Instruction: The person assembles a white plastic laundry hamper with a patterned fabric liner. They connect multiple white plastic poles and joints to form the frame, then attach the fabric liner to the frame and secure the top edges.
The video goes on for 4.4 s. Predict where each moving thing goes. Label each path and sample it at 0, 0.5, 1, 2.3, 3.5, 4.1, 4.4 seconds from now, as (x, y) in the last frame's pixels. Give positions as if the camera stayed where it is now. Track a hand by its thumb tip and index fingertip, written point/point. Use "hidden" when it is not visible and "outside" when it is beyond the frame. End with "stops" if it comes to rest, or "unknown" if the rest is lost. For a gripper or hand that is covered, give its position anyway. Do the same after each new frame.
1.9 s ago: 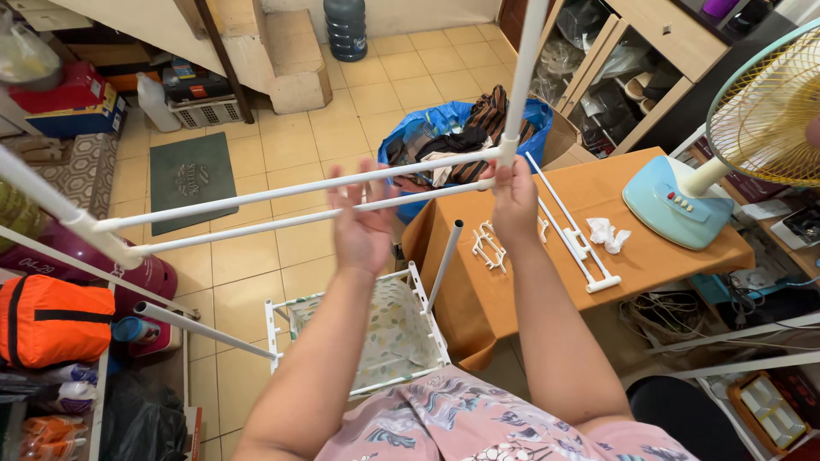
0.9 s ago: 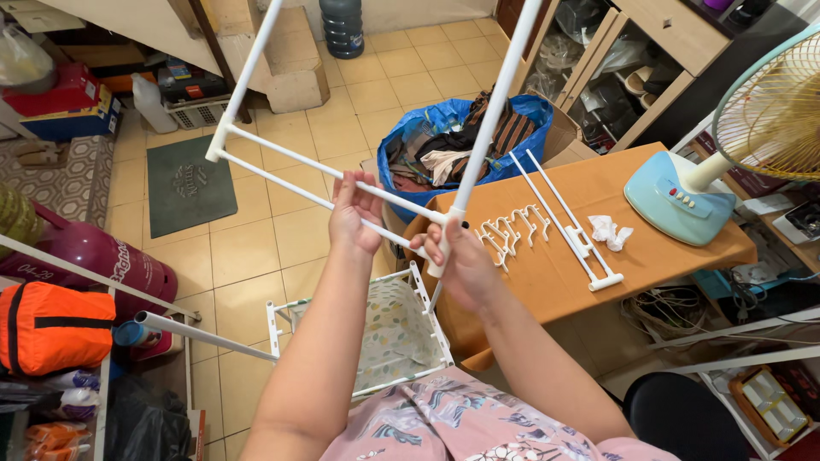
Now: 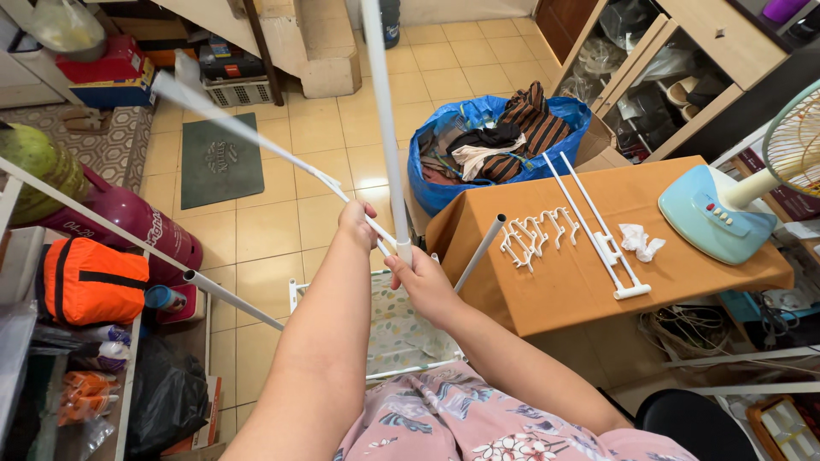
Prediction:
thick white pole with two-socket connector: (387, 122) (414, 126) (220, 245) (516, 132) (490, 165) (474, 157) (408, 148)
thick white pole with two-socket connector: (237, 128) (217, 150) (258, 159) (239, 71) (371, 168) (366, 172) (327, 185)
thin white rod: (363, 215) (360, 209) (374, 196) (333, 164) (380, 205) (370, 204) (332, 210)
thin white rod: (359, 220) (347, 202) (359, 206) (312, 189) (359, 216) (353, 219) (328, 229)
left hand: (370, 210)/(363, 211) (372, 213)/(366, 214) (382, 217)/(379, 198) (365, 186)/(375, 177) (367, 219)/(375, 224) (359, 225)/(367, 230) (318, 220)/(338, 219)
right hand: (390, 259)/(388, 264) (396, 275)/(389, 272) (391, 298)/(394, 283) (459, 229)/(452, 239) (413, 250)/(407, 253) (397, 259)/(393, 265) (384, 272)/(385, 274)

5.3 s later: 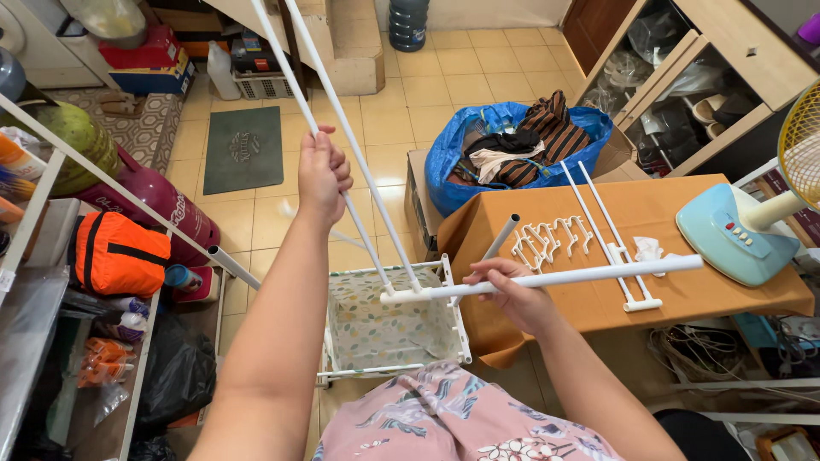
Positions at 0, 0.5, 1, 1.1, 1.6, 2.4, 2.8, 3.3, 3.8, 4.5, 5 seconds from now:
thick white pole with two-socket connector: (545, 279) (546, 273) (551, 247) (558, 243) (530, 171) (345, 127) (281, 168) (277, 138) (222, 268) (226, 239) (227, 249)
thin white rod: (348, 134) (350, 137) (373, 131) (389, 133) (375, 149) (387, 207) (408, 200) (398, 192) (378, 186) (393, 206) (392, 211)
thin white rod: (318, 138) (320, 141) (340, 141) (361, 145) (352, 161) (377, 204) (394, 194) (349, 189) (367, 198) (375, 208) (374, 208)
left hand: (320, 134)/(331, 134) (325, 145)/(336, 144) (305, 150)/(342, 133) (328, 166)/(376, 159) (414, 236)/(394, 206) (404, 199)/(401, 204) (398, 201)/(402, 201) (379, 200)/(380, 214) (390, 205)/(394, 216) (403, 213)/(401, 220) (399, 215)/(399, 222)
right hand: (492, 274)/(474, 266) (503, 263)/(496, 272) (532, 230)/(521, 248) (538, 223)/(528, 245) (499, 211)/(495, 199) (410, 247)/(412, 231) (398, 261)/(402, 253) (404, 260)/(408, 248) (382, 290)/(382, 272) (383, 287)/(386, 276) (378, 292)/(381, 283)

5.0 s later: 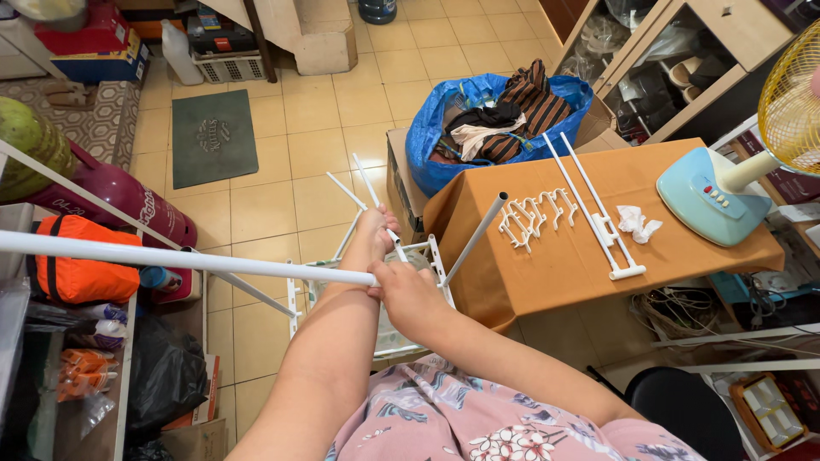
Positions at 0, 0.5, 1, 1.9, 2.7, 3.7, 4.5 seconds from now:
thick white pole with two-socket connector: (205, 261) (419, 117) (508, 146) (656, 151) (789, 215) (661, 243) (662, 236)
thin white rod: (375, 201) (340, 160) (254, 122) (352, 103) (548, 207) (529, 226) (543, 218)
thin white rod: (359, 202) (359, 193) (298, 154) (379, 109) (589, 205) (532, 196) (558, 182)
left hand: (383, 204)/(384, 212) (352, 174)/(362, 181) (305, 153)/(329, 158) (376, 138)/(384, 132) (554, 252)/(555, 246) (541, 258)/(534, 254) (566, 261)/(563, 244)
right hand: (371, 290)/(373, 279) (419, 228)/(418, 212) (435, 227)/(435, 209) (477, 240)/(480, 242) (601, 288)/(605, 283) (557, 278)/(562, 275) (564, 271)/(569, 260)

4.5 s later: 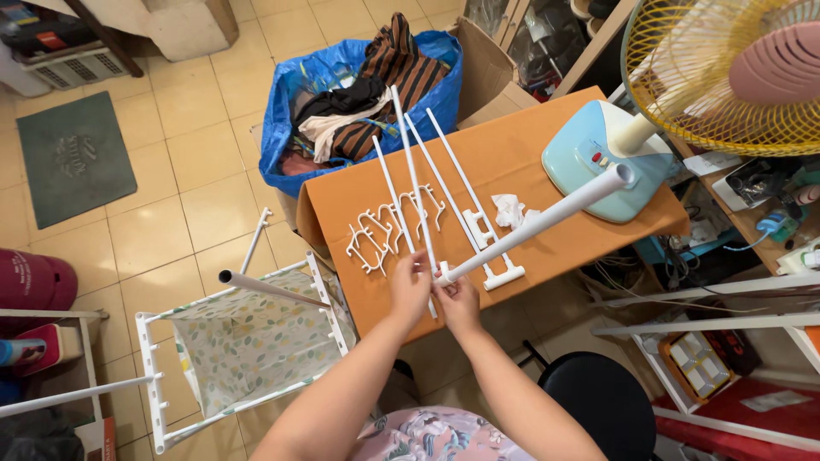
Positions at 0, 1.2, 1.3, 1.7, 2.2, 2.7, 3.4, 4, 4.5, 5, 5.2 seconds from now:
thick white pole with two-socket connector: (532, 228) (142, 250) (129, 259) (74, 301) (139, 320) (197, 324) (172, 316) (45, 167) (359, 152) (437, 194) (433, 198)
thin white rod: (402, 224) (405, 205) stops
thin white rod: (414, 179) (338, 99) (287, 101) (192, 116) (177, 154) (125, 143) (213, 98) (197, 141) (407, 142) (445, 188) (440, 186)
left hand: (429, 273)/(427, 252) (204, 265)/(226, 251) (184, 281)/(200, 264) (142, 293)/(153, 275) (189, 295)/(196, 297) (198, 301)/(197, 312) (188, 323)/(202, 330) (95, 295)/(106, 230) (393, 267)/(388, 247) (458, 262)/(447, 257) (461, 262)/(448, 256)
right hand: (432, 284)/(438, 269) (291, 207)/(276, 219) (243, 209)/(230, 222) (162, 211)/(157, 241) (160, 217)/(158, 247) (124, 221)/(119, 256) (185, 159)/(185, 196) (184, 267)/(173, 240) (405, 270)/(393, 256) (457, 270)/(446, 264) (463, 268)/(451, 265)

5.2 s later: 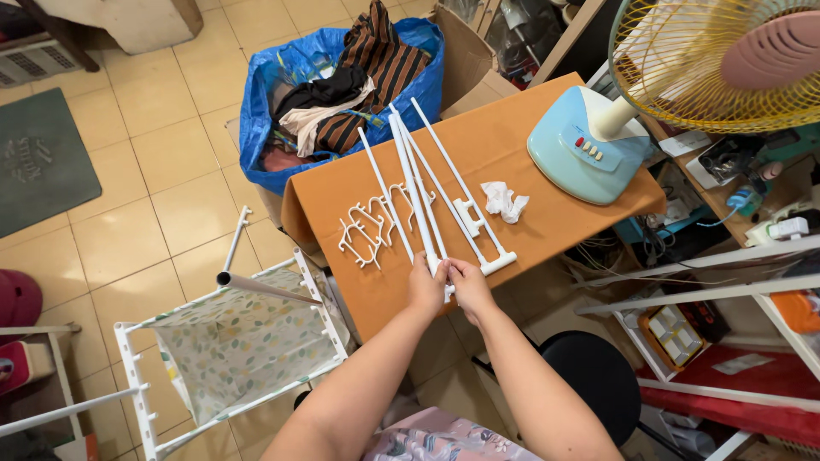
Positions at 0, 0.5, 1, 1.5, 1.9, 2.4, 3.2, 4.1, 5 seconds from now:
left hand: (446, 261)/(433, 255) (443, 267)/(421, 254) (455, 269)/(420, 254) (432, 277)/(418, 260) (323, 314)/(323, 302) (144, 413)/(152, 397) (51, 399)/(44, 366) (70, 321)/(103, 312) (145, 256)/(165, 262)
right hand: (449, 266)/(437, 263) (443, 270)/(440, 262) (457, 261)/(448, 259) (432, 278)/(430, 256) (339, 320)/(332, 306) (202, 400)/(200, 379) (66, 389)/(66, 370) (46, 316)/(62, 305) (95, 294)/(120, 290)

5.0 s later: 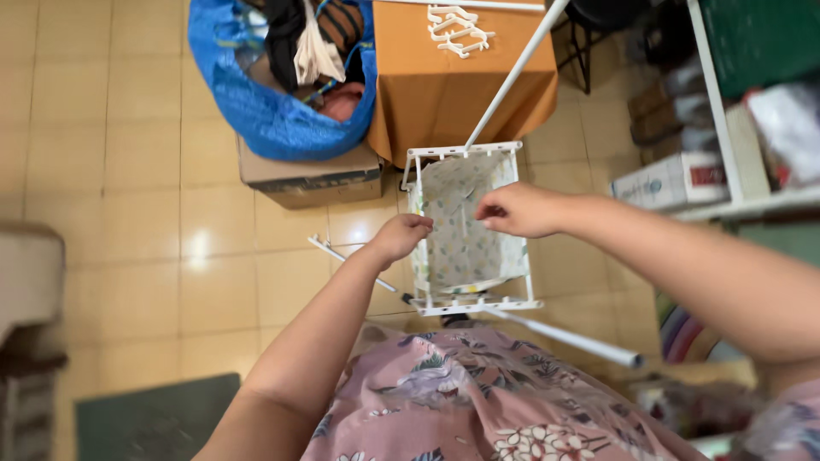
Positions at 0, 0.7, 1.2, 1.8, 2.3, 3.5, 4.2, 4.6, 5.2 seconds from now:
thick white pole with two-socket connector: (348, 261) (348, 261) (348, 261) (348, 261) (383, 227) (429, 183) (563, 123) (711, 46) outside
left hand: (427, 230)/(431, 225) (367, 211)/(377, 210) (368, 201)/(371, 203) (379, 223)/(384, 220) (372, 232)/(377, 226) (404, 206)/(414, 197) (516, 163)/(532, 152) (654, 97)/(665, 86) (687, 39)/(679, 21)
right hand: (483, 226)/(479, 217) (416, 222)/(408, 214) (399, 234)/(409, 229) (396, 248)/(403, 244) (405, 241)/(407, 238) (388, 227)/(404, 221) (484, 191)/(505, 176) (629, 140)/(641, 118) (658, 79)/(663, 68)

